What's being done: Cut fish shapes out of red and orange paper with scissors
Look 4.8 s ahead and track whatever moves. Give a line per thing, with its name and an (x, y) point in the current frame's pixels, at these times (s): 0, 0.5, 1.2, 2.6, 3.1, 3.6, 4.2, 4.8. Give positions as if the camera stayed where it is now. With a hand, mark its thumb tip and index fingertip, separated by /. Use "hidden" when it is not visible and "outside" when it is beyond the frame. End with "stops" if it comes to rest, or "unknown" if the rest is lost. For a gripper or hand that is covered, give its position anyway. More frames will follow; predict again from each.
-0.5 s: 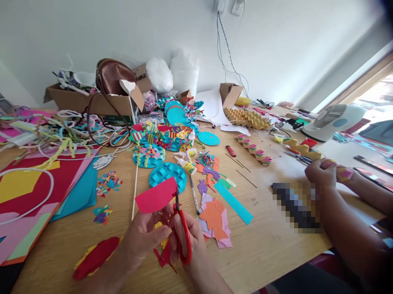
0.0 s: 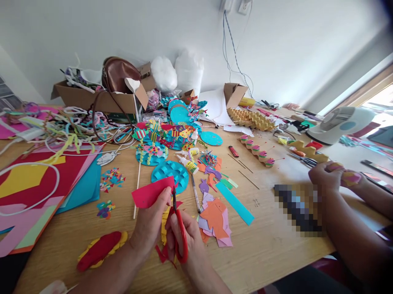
red-handled scissors: (179, 225) (183, 225) (184, 227) (184, 230) (185, 232) (184, 232) (185, 233) (184, 236)
red paper piece: (154, 193) (155, 194) (158, 195) (158, 197) (159, 199) (160, 199) (159, 198) (156, 197)
right hand: (173, 212)/(169, 233) (175, 211)/(173, 231) (176, 214)/(176, 234) (172, 217)/(177, 237) (173, 217)/(177, 237) (172, 219)/(177, 236) (173, 221)/(182, 243) (173, 222)/(178, 245)

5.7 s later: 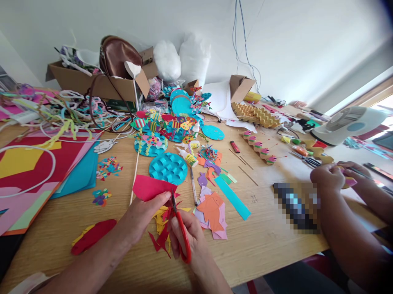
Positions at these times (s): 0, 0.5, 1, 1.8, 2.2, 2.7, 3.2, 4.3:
red-handled scissors: (181, 227) (181, 231) (180, 235) stops
red paper piece: (154, 188) (154, 187) (154, 190) (160, 186) (161, 186) (164, 186) stops
left hand: (169, 191)/(168, 191) (167, 196)/(171, 199) (162, 204)/(164, 211) (168, 199)/(169, 204) (169, 200)/(173, 205) (167, 198)/(173, 199) (168, 198)/(176, 196) (169, 199)/(173, 201)
right hand: (173, 214)/(174, 236) (169, 219)/(175, 239) (167, 228)/(181, 245) (170, 222)/(177, 243) (169, 226)/(179, 245) (167, 226)/(179, 245) (169, 225)/(176, 245) (168, 229)/(179, 246)

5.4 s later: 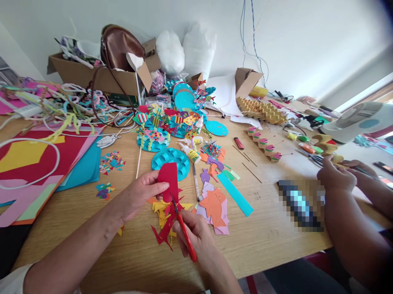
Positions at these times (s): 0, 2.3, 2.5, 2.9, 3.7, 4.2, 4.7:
red paper piece: (169, 181) hidden (173, 195) (172, 196) (172, 194) (172, 192) (172, 191)
right hand: (170, 220)/(181, 237) (184, 215)/(177, 233) (183, 217)/(177, 234) (182, 216)/(178, 234) (183, 215)/(174, 231) (182, 215)/(177, 233) (181, 216)/(173, 232)

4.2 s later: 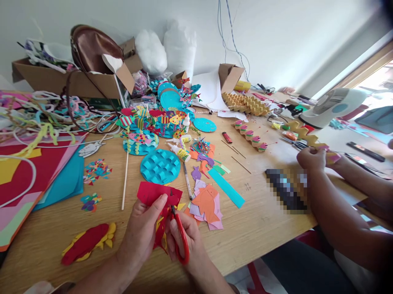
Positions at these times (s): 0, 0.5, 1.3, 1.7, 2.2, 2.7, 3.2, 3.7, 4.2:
red paper piece: (159, 195) (159, 194) (158, 198) (151, 196) (154, 197) (156, 198) (156, 197) (152, 196) (152, 194)
left hand: (169, 194)/(166, 197) (170, 193)/(166, 195) (167, 193)/(163, 194) (162, 193)/(159, 193) (163, 196)/(160, 196) (163, 195)/(162, 197) (163, 196)/(161, 196) (163, 199)/(162, 202) (161, 197)/(163, 197)
right hand: (171, 217)/(169, 235) (171, 218)/(166, 235) (170, 218)/(168, 237) (168, 220)/(167, 240) (168, 220)/(169, 239) (168, 218)/(172, 240) (167, 218)/(172, 238) (164, 224)/(176, 240) (165, 226)/(177, 239)

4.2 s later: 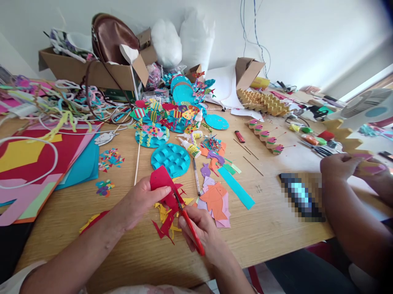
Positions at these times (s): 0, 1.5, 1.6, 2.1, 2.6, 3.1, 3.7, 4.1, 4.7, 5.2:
red paper piece: (163, 185) (163, 184) (163, 184) (172, 190) (176, 190) (174, 191) (174, 192) (173, 192) (167, 191) (168, 190)
left hand: (173, 190)/(173, 190) (173, 187)/(170, 193) (172, 185)/(170, 190) (180, 187)/(176, 191) (186, 190)/(179, 195) (181, 188)/(178, 192) (179, 190)/(176, 196) (179, 191)/(175, 196) (179, 194)/(172, 198) (178, 194)/(175, 198)
right hand: (175, 218)/(185, 232) (172, 218)/(185, 230) (172, 218)/(184, 230) (181, 212)/(176, 228) (183, 209)/(176, 224) (182, 211)/(174, 225) (182, 211)/(172, 224) (181, 211)/(177, 226) (176, 218)/(188, 233) (178, 219)/(189, 233)

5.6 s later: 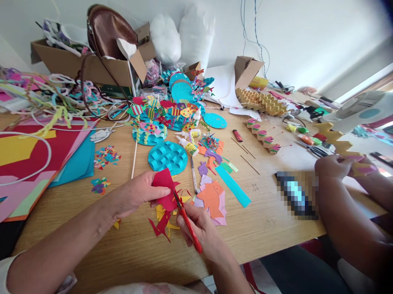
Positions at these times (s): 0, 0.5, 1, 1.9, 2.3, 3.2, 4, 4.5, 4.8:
left hand: (175, 193)/(171, 196) (175, 192)/(170, 194) (175, 188)/(170, 191) (177, 189)/(171, 191) (177, 191)/(172, 190) (177, 190)/(175, 190) (178, 192)/(176, 195) (180, 191)/(177, 190) (179, 189)/(176, 190)

